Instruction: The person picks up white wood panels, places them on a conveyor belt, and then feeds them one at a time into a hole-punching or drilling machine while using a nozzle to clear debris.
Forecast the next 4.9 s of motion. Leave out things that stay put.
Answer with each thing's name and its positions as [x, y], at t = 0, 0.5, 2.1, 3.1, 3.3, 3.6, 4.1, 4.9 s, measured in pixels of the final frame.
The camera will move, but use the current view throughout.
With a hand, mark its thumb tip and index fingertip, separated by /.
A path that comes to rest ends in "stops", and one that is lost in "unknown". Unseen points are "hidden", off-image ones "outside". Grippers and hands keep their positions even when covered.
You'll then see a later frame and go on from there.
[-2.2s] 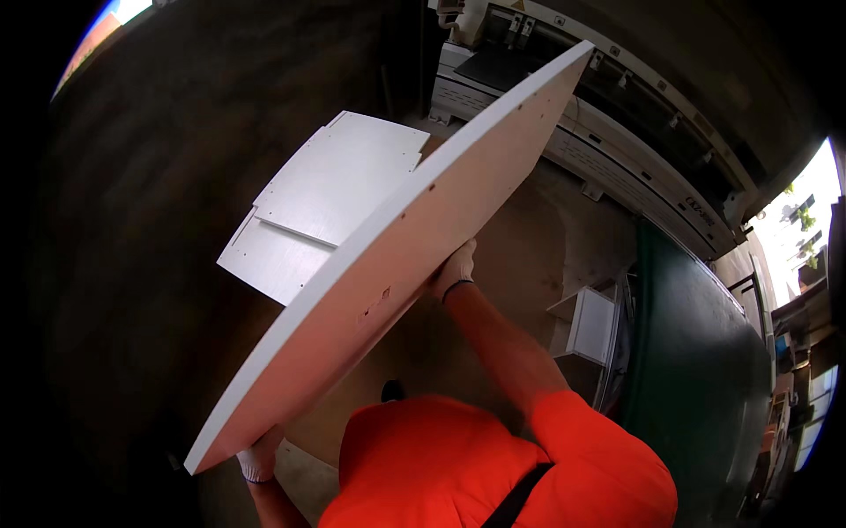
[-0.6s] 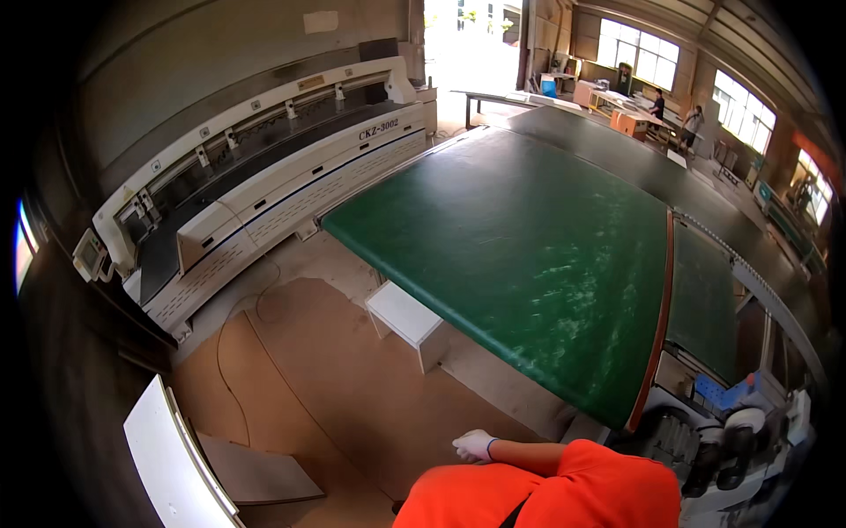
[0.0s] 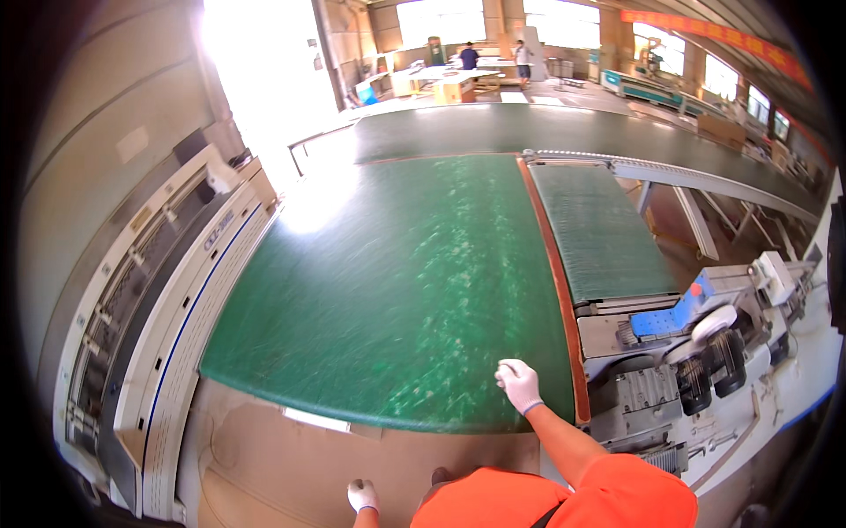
left hand: [369, 479]/[363, 476] [398, 396]/[388, 382] [423, 381]/[420, 370] [417, 383]/[422, 374] [415, 385]/[421, 382] stops
right hand: [504, 369]/[502, 365] [508, 372]/[514, 362] stops

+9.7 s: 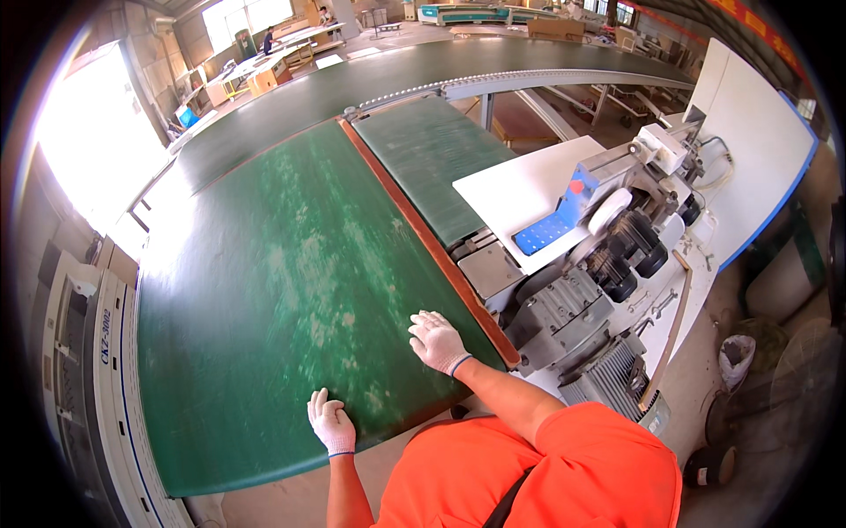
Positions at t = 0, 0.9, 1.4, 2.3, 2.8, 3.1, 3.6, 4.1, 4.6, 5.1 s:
wide white grooved panel: [529, 198] [490, 224] [460, 239] [406, 334] [342, 501] outside hidden hidden hidden hidden
left hand: [335, 410]/[339, 408] [344, 423]/[342, 414] [391, 457]/[379, 449] [376, 490]/[379, 479] outside outside unknown
right hand: [414, 340]/[415, 330] [424, 269]/[430, 243] [376, 241]/[380, 217] [350, 359]/[341, 326] [450, 318]/[475, 315] [414, 334]/[438, 339] [286, 420]/[289, 433] outside unknown

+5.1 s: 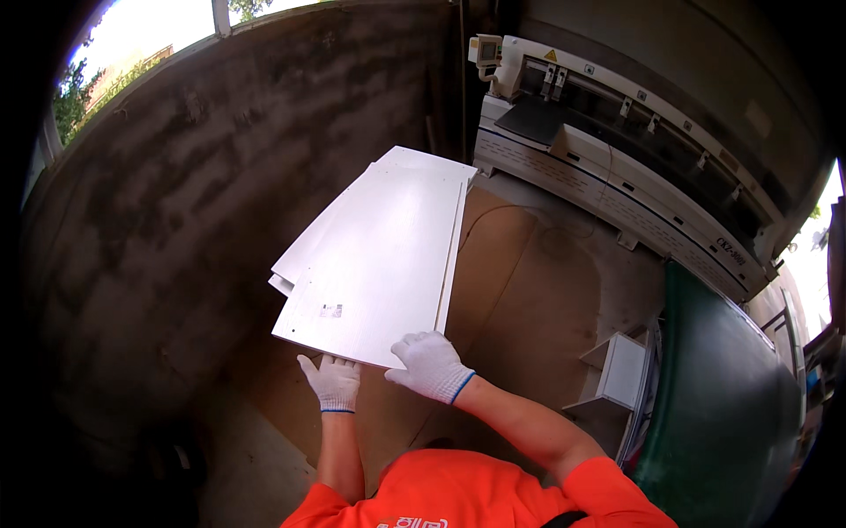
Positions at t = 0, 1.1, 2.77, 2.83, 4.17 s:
wide white grooved panel: [381, 257] [383, 285] [439, 201] stops
left hand: [318, 338]/[336, 323] [339, 389]/[336, 382] [395, 295]/[384, 281] [422, 320]/[413, 304] [518, 394]/[509, 389]
right hand: [393, 374]/[404, 356] [431, 388]/[433, 394] outside outside [691, 526]/outside

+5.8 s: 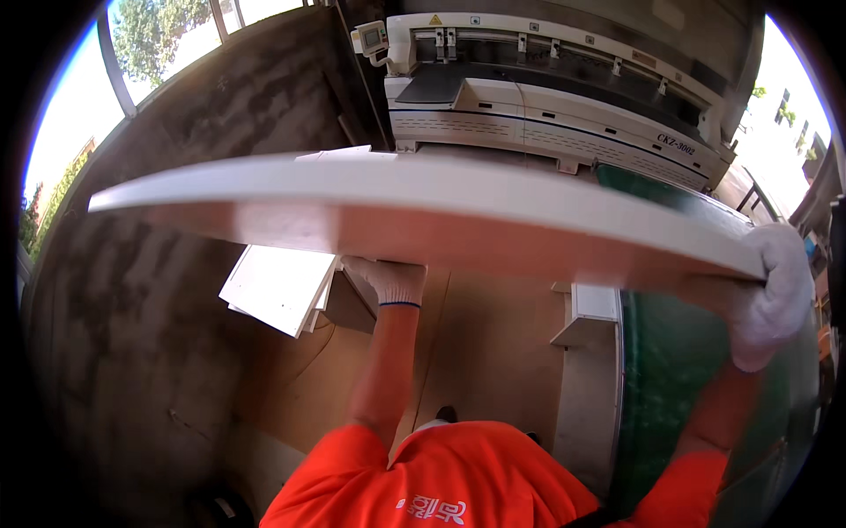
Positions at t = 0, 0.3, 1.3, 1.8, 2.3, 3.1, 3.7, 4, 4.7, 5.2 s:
long white drilled panel: [423, 218] [400, 322] [286, 333] [280, 299] [270, 267] [284, 239] [287, 247] [289, 246] [582, 191] [582, 191]
left hand: [349, 246]/[386, 217] [294, 262]/[327, 231] [257, 483]/[257, 460] [263, 439]/[266, 431] [267, 374]/[265, 372] [282, 339]/[285, 341] [282, 355]/[287, 359] [280, 371]/[301, 367] [423, 396]/[415, 405] [515, 371]/[507, 376]
right hand: [682, 283]/[739, 260] [559, 315]/[560, 314] [382, 263]/[364, 259] [335, 297]/[350, 265] [327, 261]/[345, 244] [553, 383]/[560, 384] [505, 403]/[514, 394] [537, 383]/[545, 376] [664, 402]/[681, 402] [650, 496]/[680, 499]

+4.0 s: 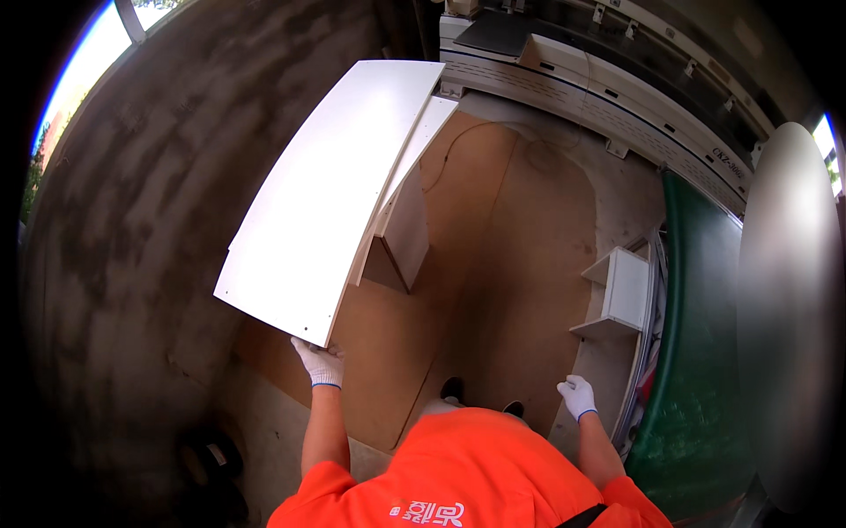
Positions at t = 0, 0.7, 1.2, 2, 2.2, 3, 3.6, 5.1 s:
long white drilled panel: [324, 195] [714, 262] [714, 262] [714, 262] [714, 262] [714, 262] [714, 262] hidden
small narrow white panel: hidden outside outside [657, 492] [669, 485] [684, 442] [690, 430] [676, 440]
left hand: [296, 336]/[320, 333] [441, 369]/[431, 377] [542, 367]/[532, 370] [631, 436]/[615, 441] [630, 450]/[621, 449] [642, 405]/[657, 397] [642, 430]/[641, 426] [638, 424]/[637, 424]
right hand: [561, 386]/[569, 378] [667, 438]/[680, 442] [625, 519]/outside [641, 442]/[656, 438] [645, 443]/[657, 437] [653, 442]/[649, 429] [645, 436]/[642, 432] outside

